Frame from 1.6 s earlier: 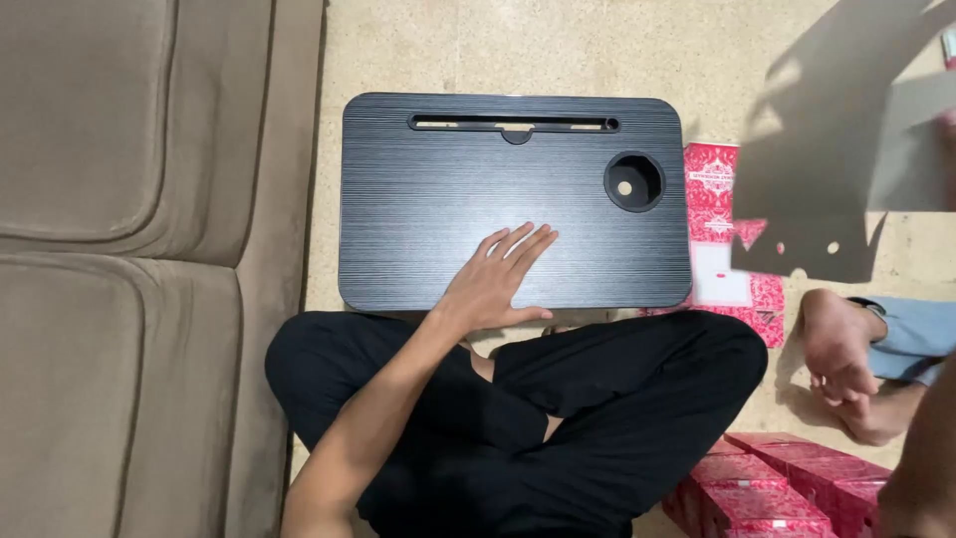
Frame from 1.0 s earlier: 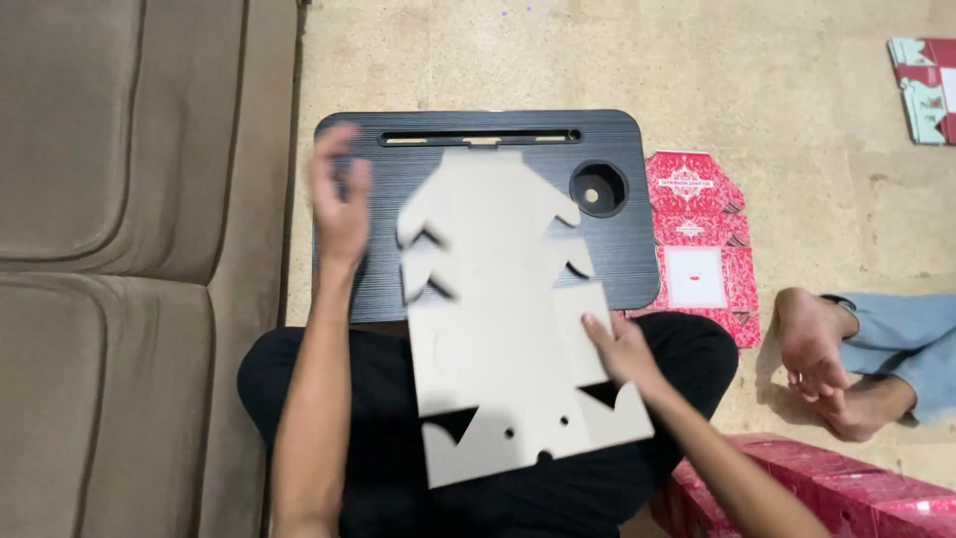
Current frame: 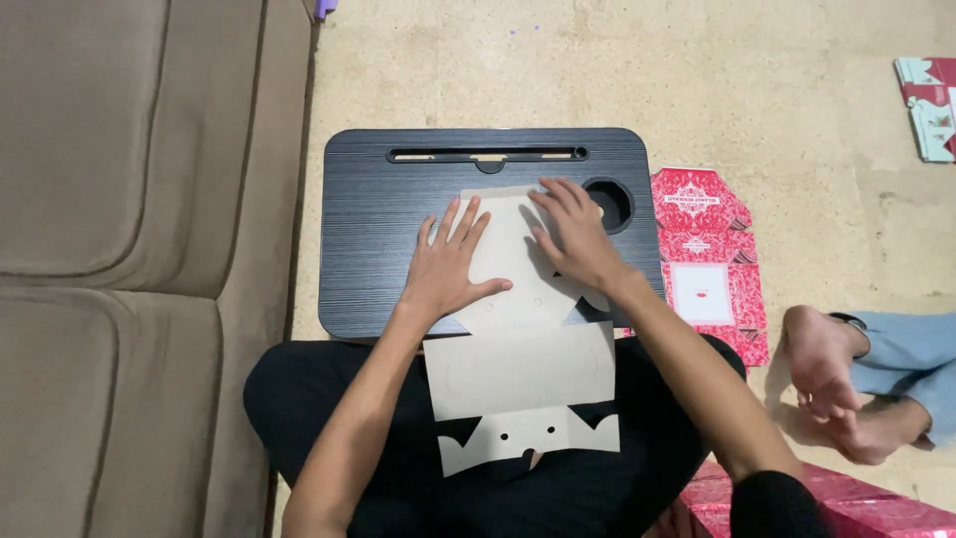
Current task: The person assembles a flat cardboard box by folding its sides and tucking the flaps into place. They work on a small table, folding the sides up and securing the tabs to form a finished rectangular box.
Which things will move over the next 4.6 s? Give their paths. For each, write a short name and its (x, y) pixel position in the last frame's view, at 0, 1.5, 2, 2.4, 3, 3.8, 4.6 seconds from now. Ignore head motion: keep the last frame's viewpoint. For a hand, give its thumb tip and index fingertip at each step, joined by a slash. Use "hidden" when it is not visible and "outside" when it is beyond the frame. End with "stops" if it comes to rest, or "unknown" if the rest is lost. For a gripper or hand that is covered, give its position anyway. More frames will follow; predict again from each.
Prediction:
left hand: (516, 285)/(487, 217) (515, 253)/(508, 208) (517, 251)/(493, 210) (515, 254)/(482, 209) stops
right hand: (535, 228)/(530, 195) (515, 222)/(507, 207) (529, 221)/(525, 210) (485, 196)/(526, 147) (512, 195)/(536, 153) (532, 202)/(548, 156) (535, 201)/(543, 149)

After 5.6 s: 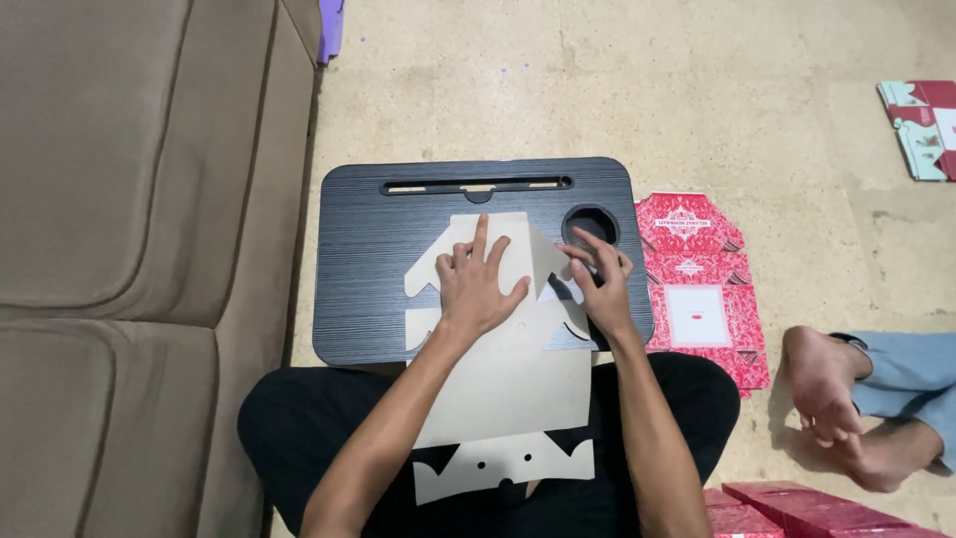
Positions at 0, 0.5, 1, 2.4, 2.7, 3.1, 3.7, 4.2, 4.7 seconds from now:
left hand: (528, 280)/(506, 243) (496, 254)/(505, 231) (492, 273)/(520, 249) (493, 271)/(518, 245) (494, 270)/(517, 244) (496, 268)/(517, 245) (495, 268)/(514, 247) (476, 234)/(484, 220) (465, 248)/(465, 224)
right hand: (570, 259)/(575, 228) (523, 295)/(524, 249) (523, 287)/(518, 256) (531, 270)/(542, 212) (531, 288)/(539, 220) (526, 288)/(523, 226) (516, 321)/(532, 296) (462, 311)/(473, 280) (468, 306)/(484, 264)

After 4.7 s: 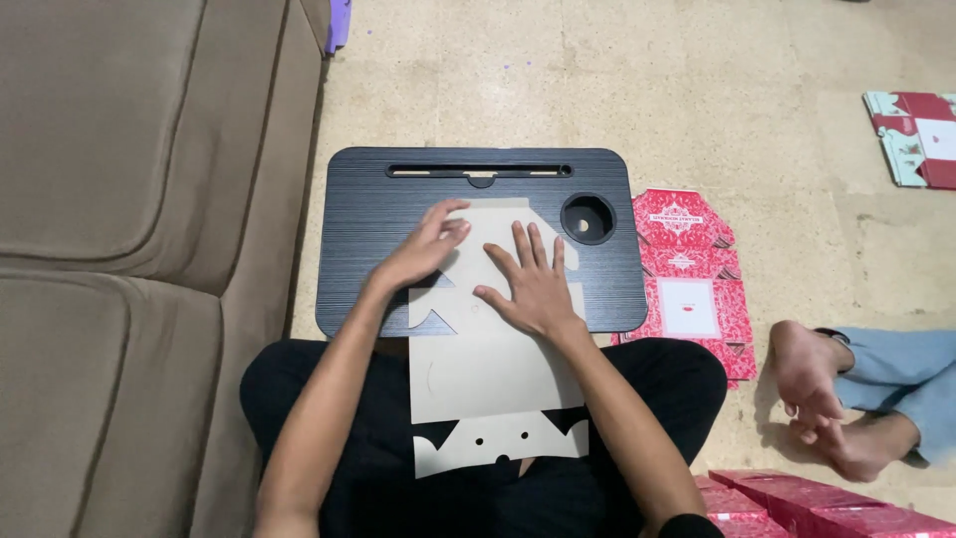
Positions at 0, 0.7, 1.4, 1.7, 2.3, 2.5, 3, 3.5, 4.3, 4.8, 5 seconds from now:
left hand: (469, 228)/(469, 207) (467, 254)/(482, 240) (474, 256)/(477, 236) (476, 271)/(479, 238) (475, 276)/(476, 236) (473, 257)/(476, 237) (472, 260)/(465, 221) (471, 266)/(464, 220) (468, 264)/(461, 220) (466, 243)/(461, 211) (468, 239)/(462, 205)
right hand: (471, 285)/(486, 247) (471, 279)/(490, 231) (481, 270)/(488, 245) (482, 270)/(489, 246) (486, 264)/(490, 247) stops

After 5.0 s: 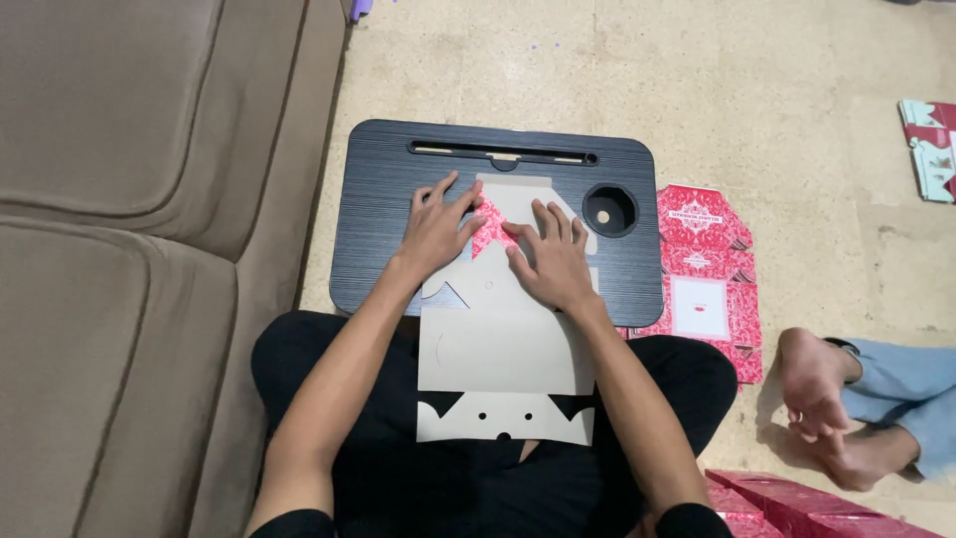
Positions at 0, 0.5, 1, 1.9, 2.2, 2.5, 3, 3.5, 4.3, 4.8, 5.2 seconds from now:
pink patterned cardboard box blank with plain beige back: (508, 305) (508, 303) (505, 295) (500, 268) stops
left hand: (485, 220)/(481, 185) (488, 245)/(488, 185) (494, 235)/(486, 170) (431, 222)/(457, 211) (478, 244)/(503, 228) (527, 287)/(546, 269) (535, 285)/(541, 270) (532, 278)/(538, 265) (527, 275)/(543, 246) stops
right hand: (509, 248)/(505, 227) (516, 242)/(507, 225) (547, 243)/(555, 203) (564, 233)/(563, 237) (571, 244)/(550, 245) (575, 238)/(547, 236) (477, 190)/(484, 141) (462, 199)/(473, 144) (483, 199)/(509, 141) (522, 199)/(546, 154) (545, 201)/(551, 147)

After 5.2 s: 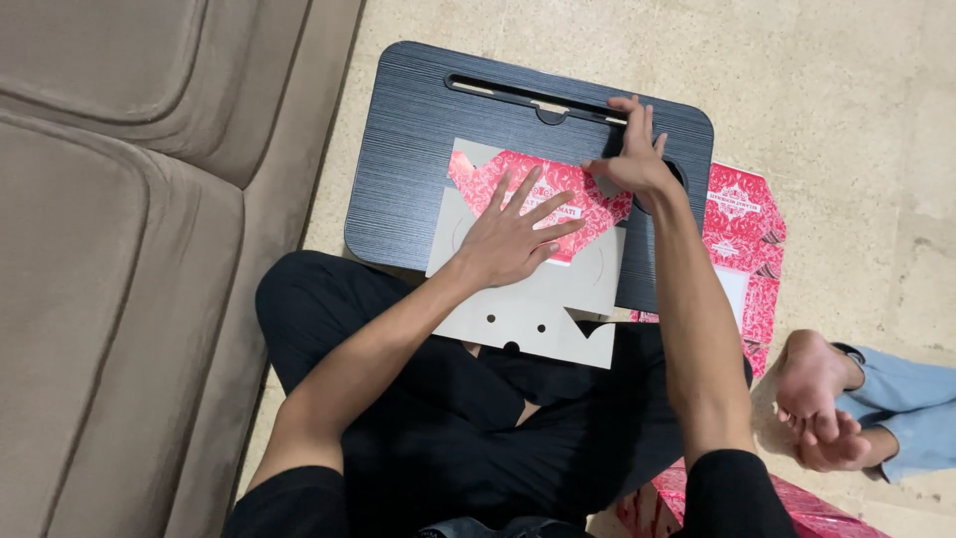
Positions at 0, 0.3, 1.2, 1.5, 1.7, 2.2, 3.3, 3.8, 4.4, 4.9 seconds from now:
left hand: (559, 246)/(581, 224) (559, 244)/(575, 226) (564, 255)/(580, 224) (568, 260)/(581, 227) (570, 263)/(579, 225) (593, 145)/(621, 132) (562, 220)/(575, 186) (547, 211)/(560, 208) (559, 214)/(557, 212) (557, 213)/(558, 213)
right hand: (591, 169)/(608, 107) (496, 139)/(530, 77) (613, 223)/(637, 194) (561, 303)/(598, 253) (571, 313)/(598, 259) (583, 337)/(591, 292) (569, 245)/(580, 214) (579, 221)/(578, 211) (573, 208)/(630, 154) (574, 238)/(624, 157)

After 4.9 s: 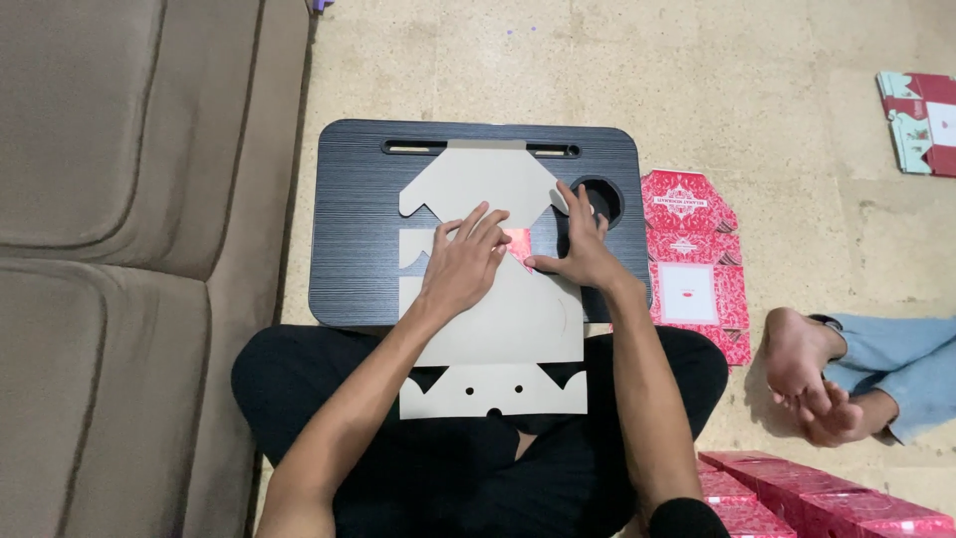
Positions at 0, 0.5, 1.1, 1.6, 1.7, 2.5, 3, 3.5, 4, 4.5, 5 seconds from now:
left hand: (503, 246)/(505, 246) (505, 249)/(505, 247) (506, 245)/(505, 245) (497, 226)/(491, 197) (501, 232)/(494, 197) (398, 261)/(379, 252) (458, 252)/(472, 241) (466, 250)/(476, 244) (467, 258)/(469, 211) (468, 260)/(460, 197) (465, 266)/(453, 187)
right hand: (527, 266)/(556, 184) (529, 230)/(576, 181) (527, 274)/(561, 188) (518, 270)/(559, 191) (545, 250)/(591, 191) (484, 279)/(502, 232) (484, 277)/(501, 227) (486, 277)/(488, 239) stops

